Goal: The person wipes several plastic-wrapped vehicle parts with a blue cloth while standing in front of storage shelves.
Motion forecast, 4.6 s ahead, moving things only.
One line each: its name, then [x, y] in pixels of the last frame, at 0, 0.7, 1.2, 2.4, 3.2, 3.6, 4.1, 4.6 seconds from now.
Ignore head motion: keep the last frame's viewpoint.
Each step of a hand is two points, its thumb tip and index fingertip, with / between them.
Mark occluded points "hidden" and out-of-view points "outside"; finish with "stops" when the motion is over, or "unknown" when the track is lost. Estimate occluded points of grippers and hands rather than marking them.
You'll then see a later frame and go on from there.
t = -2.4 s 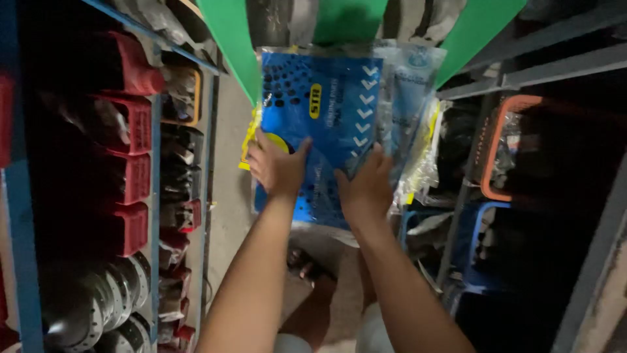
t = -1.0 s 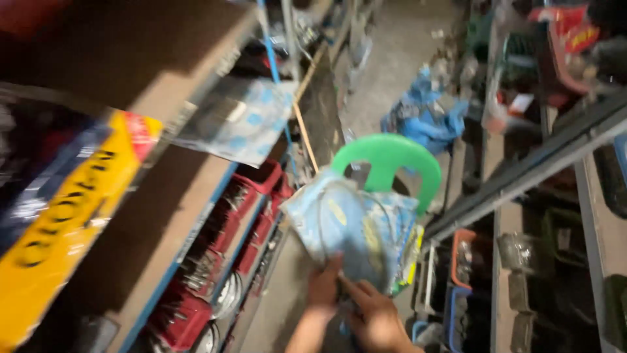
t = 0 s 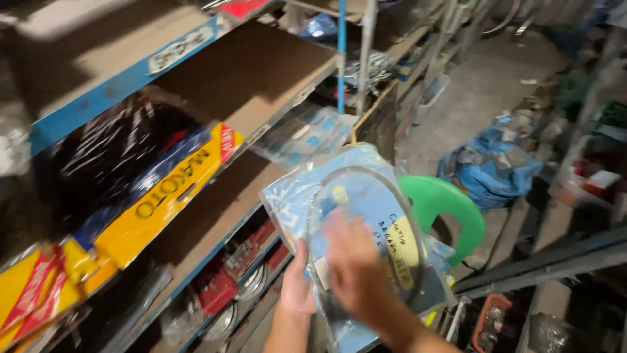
blue STR cable package: [358, 245] [407, 223] [423, 209] [427, 204] [427, 207] [432, 201] [447, 203] [415, 184]
blue wiping cloth: [335, 216] [373, 197] [451, 174] [430, 171] [427, 173] [395, 181] [427, 159] [367, 179]
left hand: [303, 242]/[332, 237] [351, 196]/[372, 205] [373, 178]/[401, 188] [378, 164]/[405, 176] [380, 162]/[408, 177] [389, 165]/[409, 176] [387, 173]/[405, 180] [347, 172]/[361, 177]
right hand: [330, 260]/[326, 236] [362, 224]/[356, 202] [422, 196]/[431, 169] [409, 195]/[419, 168] [409, 194]/[418, 168] [387, 207]/[387, 179] [408, 166]/[423, 150] [373, 207]/[367, 187]

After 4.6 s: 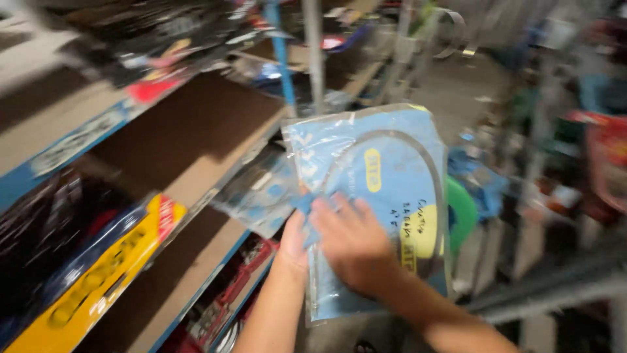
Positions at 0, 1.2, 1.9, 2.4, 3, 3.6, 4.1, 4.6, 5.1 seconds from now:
blue STR cable package: [372, 211] [187, 336] [227, 316] [246, 280] [257, 253] [204, 212] [215, 235] [205, 251] [168, 311]
blue wiping cloth: [315, 211] [87, 341] [157, 298] [157, 330] [236, 253] [222, 307] [238, 336] [235, 345] [221, 335]
left hand: [305, 202]/[318, 206] outside [154, 321]/[170, 299] [189, 298]/[205, 278] [177, 273]/[201, 251] [221, 283]/[222, 262] [142, 273]/[186, 240] [130, 293]/[173, 258] outside
right hand: [322, 240]/[316, 219] outside [163, 341]/[145, 319] outside [231, 287]/[223, 260] [229, 319]/[215, 311] outside/[214, 352] outside outside/[207, 352]

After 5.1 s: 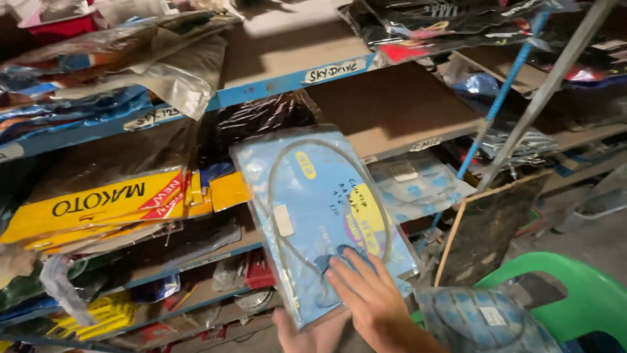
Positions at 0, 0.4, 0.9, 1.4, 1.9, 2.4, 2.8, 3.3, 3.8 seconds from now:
blue STR cable package: [321, 226] [308, 224] [292, 209] [316, 230] [316, 222] [381, 193] [323, 206] [298, 196] [299, 211]
blue wiping cloth: [345, 270] [333, 282] [339, 270] [334, 277] [344, 260] [397, 287] [344, 324] [342, 332] [293, 263]
left hand: [280, 316]/[308, 267] [289, 293]/[318, 274] [283, 275]/[320, 266] [297, 290]/[327, 277] [283, 284]/[334, 275] [348, 305]/[316, 258] [297, 272]/[304, 258] [277, 279]/[281, 266] [260, 295]/[278, 272]
right hand: [342, 298]/[331, 275] [316, 304]/[314, 289] [320, 312]/[317, 296] [306, 325]/[291, 290] [297, 342]/[301, 280] [434, 257]/[441, 226] [368, 281]/[364, 265] [359, 342]/[336, 307] [295, 339]/[275, 302]

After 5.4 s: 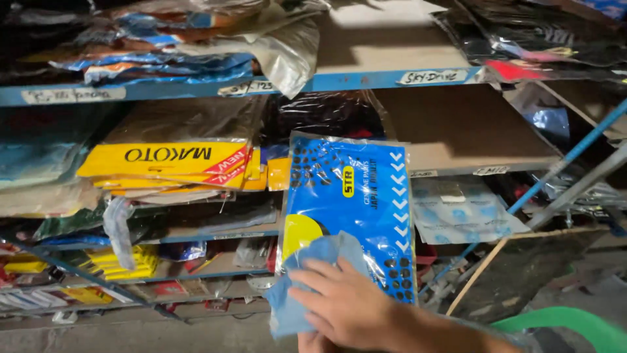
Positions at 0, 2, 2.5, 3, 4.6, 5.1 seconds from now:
blue wiping cloth: [312, 279] [388, 181] [403, 312] [396, 295] [404, 256] [410, 197]
right hand: [310, 315]/[291, 289] [389, 206]/[369, 188] [409, 336]/[411, 312] [394, 314]/[386, 293] [410, 253]/[400, 242] [410, 194]/[411, 190]

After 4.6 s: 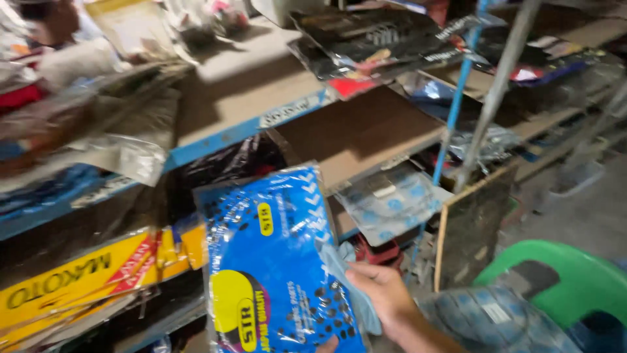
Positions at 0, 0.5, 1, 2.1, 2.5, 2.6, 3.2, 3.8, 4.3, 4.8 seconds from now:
blue STR cable package: hidden hidden [272, 272] [268, 265] [264, 262] [268, 261] [267, 255] [267, 263] [270, 271] [267, 271]
blue wiping cloth: [348, 279] [338, 218] [350, 319] [329, 329] [315, 318] [313, 324] [307, 313] [269, 328] [283, 254] [227, 337]
right hand: [352, 275]/[341, 265] [335, 216]/[339, 209] [369, 352]/[365, 336] outside outside/[296, 352] outside [297, 351]/[287, 337] outside/[261, 350] [289, 264]/[278, 242] [266, 349]/[230, 341]

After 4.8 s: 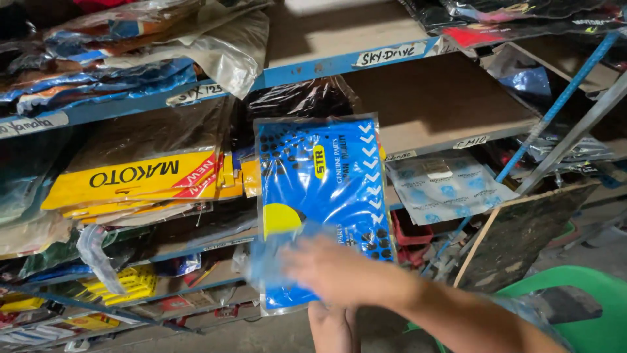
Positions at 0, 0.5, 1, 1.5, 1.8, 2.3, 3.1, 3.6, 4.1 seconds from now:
blue STR cable package: [323, 211] [336, 209] [326, 207] [325, 213] [332, 209] [327, 207] [329, 205] [328, 195] [324, 206]
blue wiping cloth: [284, 255] [340, 153] [302, 258] [295, 215] [343, 222] [330, 243] [328, 188] [347, 249] [345, 237]
left hand: [341, 291]/[338, 278] [349, 294]/[334, 274] [338, 294]/[330, 280] [341, 292]/[331, 275] [340, 290]/[331, 277] [334, 288]/[325, 277] [333, 282]/[327, 276] [330, 282]/[339, 267] [327, 280]/[336, 260]
right hand: [316, 275]/[287, 259] [340, 183]/[335, 160] [327, 277]/[307, 272] [314, 243]/[290, 226] [364, 242]/[340, 230] [356, 269]/[332, 258] [334, 218]/[326, 196] [357, 284]/[344, 264] [360, 252]/[345, 242]

